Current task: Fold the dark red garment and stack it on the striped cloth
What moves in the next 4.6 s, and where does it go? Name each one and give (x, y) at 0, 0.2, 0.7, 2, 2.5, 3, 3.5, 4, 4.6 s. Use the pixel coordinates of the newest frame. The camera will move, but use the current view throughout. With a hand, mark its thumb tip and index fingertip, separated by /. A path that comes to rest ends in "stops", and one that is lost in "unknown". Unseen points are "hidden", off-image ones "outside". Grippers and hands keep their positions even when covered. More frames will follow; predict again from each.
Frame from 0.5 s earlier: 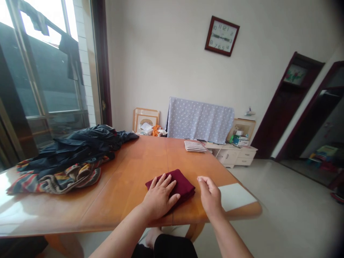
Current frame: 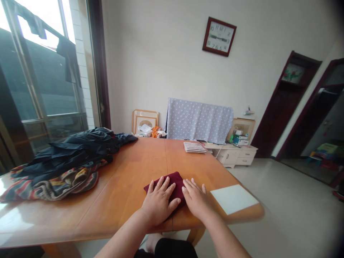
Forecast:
dark red garment: (172, 185) (172, 184) (173, 183) (172, 187) (172, 191) (175, 198) (175, 206) (176, 200) (180, 199)
left hand: (180, 201)/(177, 187) (180, 200)/(177, 186) (179, 201)/(177, 185) (176, 217)/(175, 195) (166, 208)/(169, 189) (163, 191)/(171, 181) (170, 179)/(169, 180) (165, 184)/(164, 181) (171, 184)/(174, 180)
right hand: (185, 189)/(182, 180) (182, 178)/(181, 171) (177, 176)/(176, 173) (184, 186)/(185, 180) (186, 181)/(185, 176) (194, 213)/(188, 187) (192, 186)/(188, 185) (188, 183)/(188, 189) (189, 183)/(189, 190)

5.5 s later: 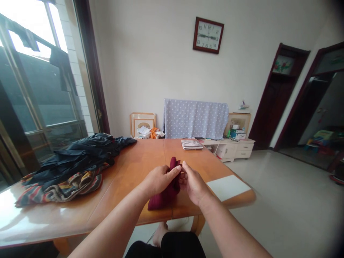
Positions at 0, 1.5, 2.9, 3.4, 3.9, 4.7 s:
dark red garment: (169, 189) (172, 174) (193, 140) stops
left hand: (180, 169)/(172, 179) (164, 161)/(164, 162) (188, 140)/(187, 138) (189, 138)/(187, 136) (188, 140)/(186, 139) (186, 137)/(185, 135)
right hand: (184, 163)/(178, 170) (195, 169)/(184, 168) (201, 141)/(199, 138) (199, 139)/(199, 137) (202, 141)/(201, 139) (203, 138)/(203, 137)

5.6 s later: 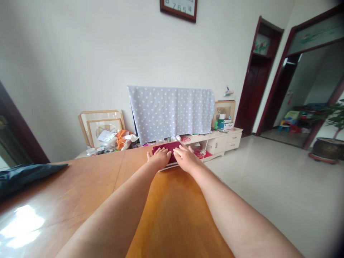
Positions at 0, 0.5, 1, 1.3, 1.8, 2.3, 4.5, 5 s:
dark red garment: (170, 150) (167, 154) (164, 155) (159, 155) (163, 158) (164, 158) (169, 153) (169, 153)
left hand: (169, 157)/(172, 154) (144, 171)/(142, 166) (100, 219)/(103, 205) (115, 196)/(119, 189) (152, 159)/(151, 156) (156, 156)/(157, 153) (133, 175)/(134, 174) unknown
right hand: (177, 152)/(173, 149) (177, 154)/(174, 150) (175, 147)/(174, 144) (162, 150)/(161, 146) (154, 155)/(162, 149) (159, 150)/(164, 150) (189, 160)/(190, 156) (175, 187)/(182, 171)

